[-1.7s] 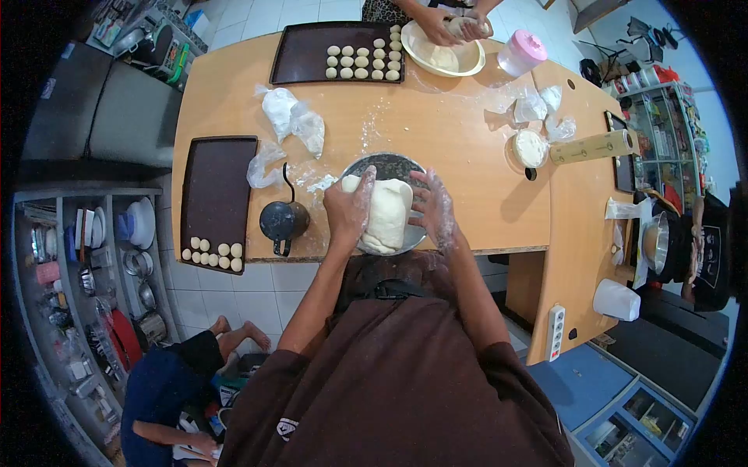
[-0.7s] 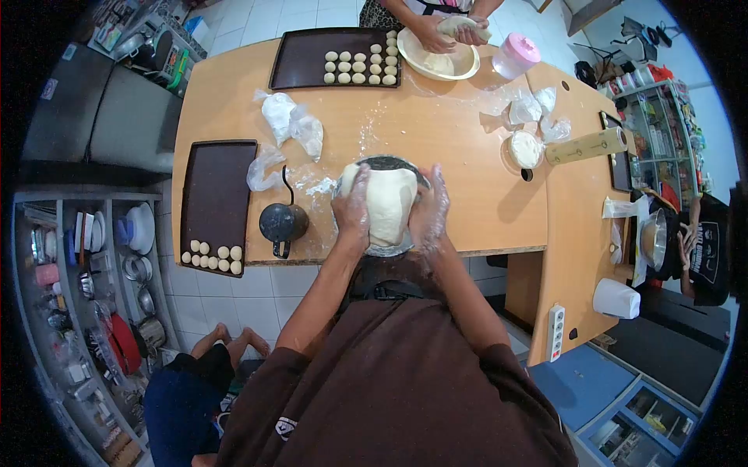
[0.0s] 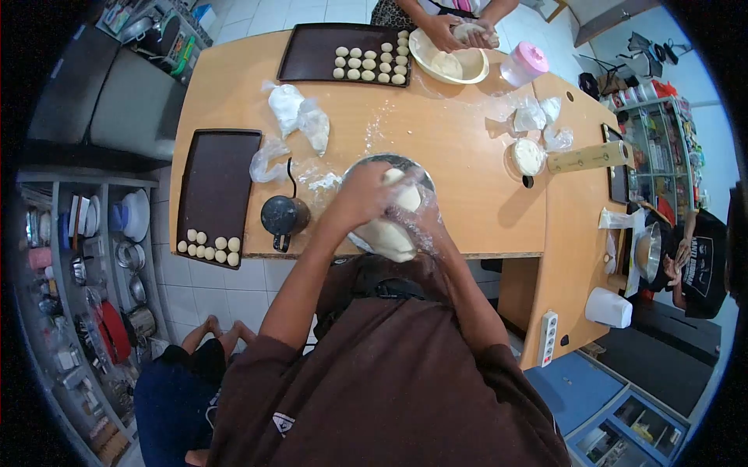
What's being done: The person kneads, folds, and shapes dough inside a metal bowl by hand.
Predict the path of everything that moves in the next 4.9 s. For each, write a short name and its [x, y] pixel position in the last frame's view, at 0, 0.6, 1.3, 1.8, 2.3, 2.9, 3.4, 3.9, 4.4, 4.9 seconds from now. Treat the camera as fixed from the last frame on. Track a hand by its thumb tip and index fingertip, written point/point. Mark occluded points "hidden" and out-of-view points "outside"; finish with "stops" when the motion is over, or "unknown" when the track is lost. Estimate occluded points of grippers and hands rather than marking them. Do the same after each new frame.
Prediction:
large lump of white dough: [392, 219] [383, 213] [393, 203] [389, 220] [397, 219] [388, 208] [386, 200] [387, 196] [391, 196] [383, 184]
left hand: [410, 174]/[390, 176] [366, 173]/[372, 192] [355, 162]/[359, 162] [389, 182]/[380, 202] [403, 194]/[399, 195] [381, 171]/[387, 176] [373, 171]/[375, 179] [359, 157]/[369, 167] [391, 150]/[384, 155] [420, 185]/[409, 182]
right hand: [383, 206]/[392, 184] [442, 184]/[444, 164] [420, 163]/[413, 169] [434, 160]/[411, 166] [416, 169]/[415, 182] [406, 180]/[396, 194] [391, 190]/[406, 181] [385, 204]/[392, 216] [376, 198]/[384, 200] [374, 202]/[381, 202]

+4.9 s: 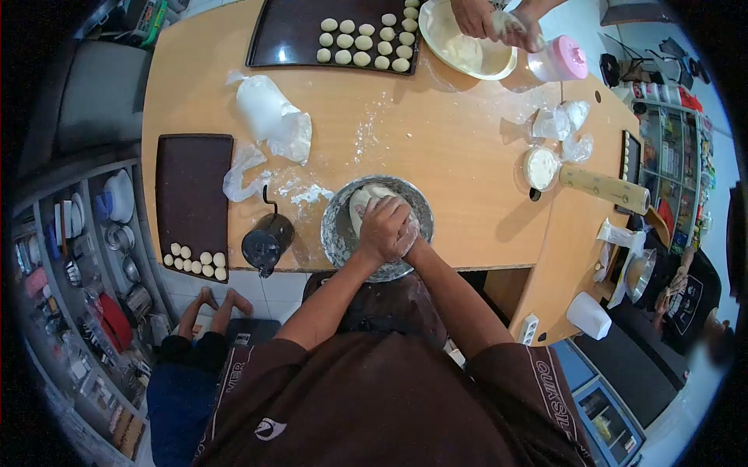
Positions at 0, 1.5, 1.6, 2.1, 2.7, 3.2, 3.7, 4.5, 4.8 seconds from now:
large lump of white dough: [374, 208] [377, 228] [376, 225] [376, 233] [372, 231] [369, 223] [391, 247] [376, 267] [376, 267]
left hand: [416, 225]/[403, 218] [350, 248]/[350, 235] [351, 250]/[350, 239] [353, 249]/[348, 241] [357, 253]/[351, 250] [355, 248]/[348, 249] [356, 241]/[347, 232] [385, 239]/[380, 231] [381, 227]/[387, 226]
right hand: [363, 223]/[371, 217] [373, 256]/[372, 224] [372, 255]/[369, 222] [386, 249]/[382, 225] [372, 253]/[372, 216] [371, 244]/[376, 208] [424, 237]/[404, 222] [395, 253]/[397, 241] [410, 234]/[383, 237]

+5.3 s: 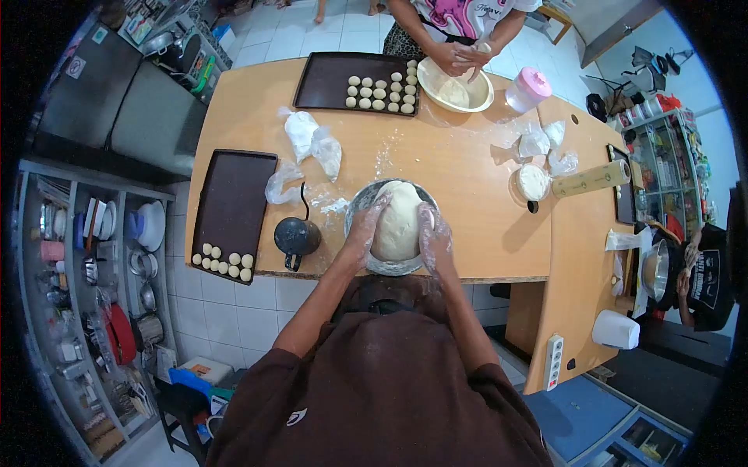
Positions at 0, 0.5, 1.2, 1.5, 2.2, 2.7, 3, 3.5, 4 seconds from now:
large lump of white dough: [396, 221] [411, 239] [400, 231] [394, 233] [399, 240] [399, 234] [398, 240] [408, 240] [397, 234]
left hand: [386, 197]/[393, 204] [414, 208]/[408, 220] [375, 189]/[387, 197] [413, 194]/[401, 206] [392, 200]/[388, 220] [380, 189]/[387, 207] [415, 230]/[402, 220] [416, 221]/[405, 222] [400, 200]/[401, 209]
right hand: [421, 206]/[419, 211] [428, 205]/[429, 211] [436, 207]/[441, 194] [414, 215]/[416, 204] [433, 213]/[433, 196] [441, 192]/[422, 210] [433, 196]/[412, 209] [419, 212]/[425, 190] [439, 186]/[419, 192]

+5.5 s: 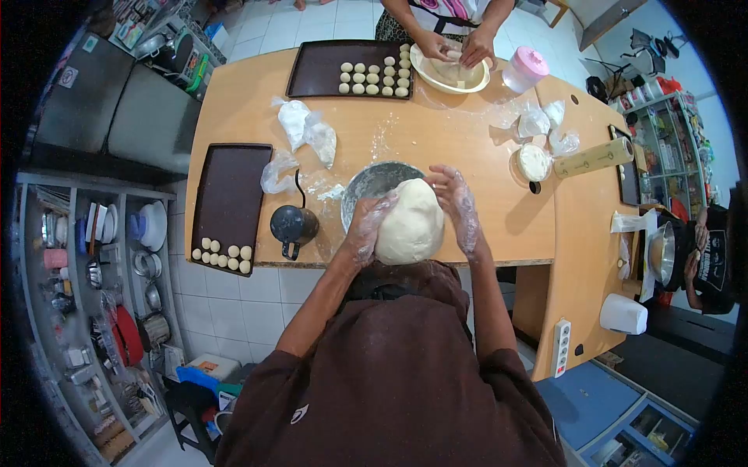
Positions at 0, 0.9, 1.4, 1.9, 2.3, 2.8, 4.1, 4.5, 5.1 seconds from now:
large lump of white dough: [409, 223] [410, 219] [399, 226] [389, 234] [398, 220] [399, 234] [384, 208] [380, 206] [382, 200]
left hand: [390, 193]/[406, 200] [396, 196]/[391, 195] [395, 201]/[386, 218] [389, 196]/[382, 201] [385, 215]/[387, 198] [410, 214]/[409, 209] [374, 186]/[366, 186] [361, 190]/[354, 180] [357, 190]/[356, 188]
right hand: [457, 187]/[435, 171] [444, 168]/[429, 184] [440, 186]/[421, 183] [395, 212]/[400, 211] [443, 182]/[431, 199] [429, 192]/[421, 193] [390, 210]/[408, 190] [388, 218]/[405, 217] [366, 218]/[378, 234]

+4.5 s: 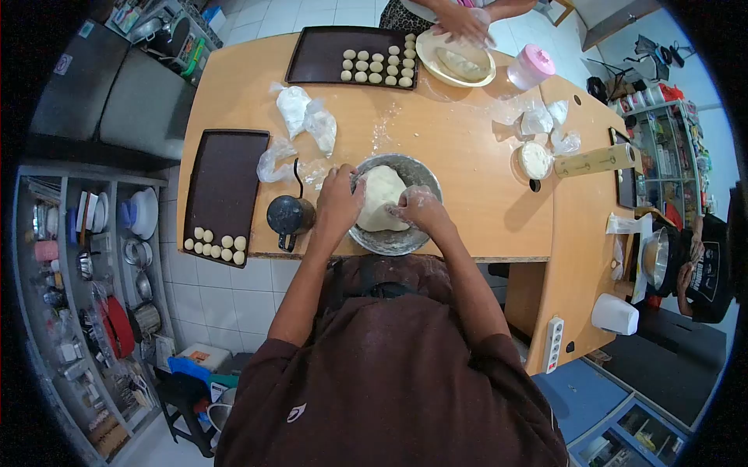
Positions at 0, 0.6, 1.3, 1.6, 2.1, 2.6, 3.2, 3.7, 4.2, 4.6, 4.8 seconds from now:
left hand: [363, 181]/[356, 171] [358, 181]/[357, 180] [364, 185]/[356, 180] [363, 190]/[358, 179] [381, 209]/[373, 200] [390, 195]/[378, 199] [398, 196]/[381, 206] [401, 197]/[385, 206] [374, 192]/[367, 198] [399, 197]/[388, 175] [413, 216]/[412, 190]
right hand: [389, 211]/[406, 210] [367, 210]/[378, 226] [366, 197]/[380, 202] [369, 202]/[379, 207] [400, 206]/[407, 207] [382, 223]/[388, 225] [375, 219]/[381, 218] [377, 224]/[385, 216] [389, 220]/[398, 218] [370, 213]/[367, 187] [362, 220]/[356, 190]

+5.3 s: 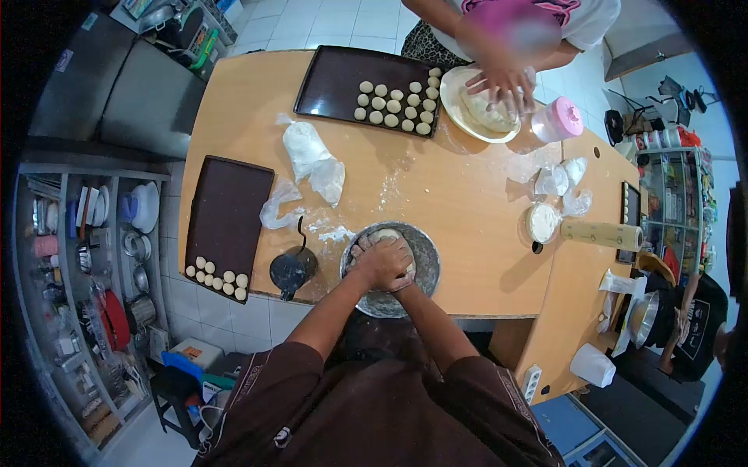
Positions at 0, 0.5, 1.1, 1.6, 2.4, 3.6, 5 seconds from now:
large lump of white dough: [383, 252] [382, 253] [390, 264] [378, 264] [380, 266] [389, 270] [384, 299]
left hand: [408, 279]/[404, 263] [409, 278]/[407, 262] [398, 279]/[394, 266] [348, 276]/[348, 258] [349, 276]/[349, 258] [343, 274]/[339, 257] [362, 274]/[378, 263]
right hand: [357, 270]/[355, 242] [359, 271]/[358, 243] [365, 269]/[369, 240] [368, 292]/[375, 261] [383, 277]/[384, 261] [400, 273]/[398, 252] [406, 301]/[414, 273]

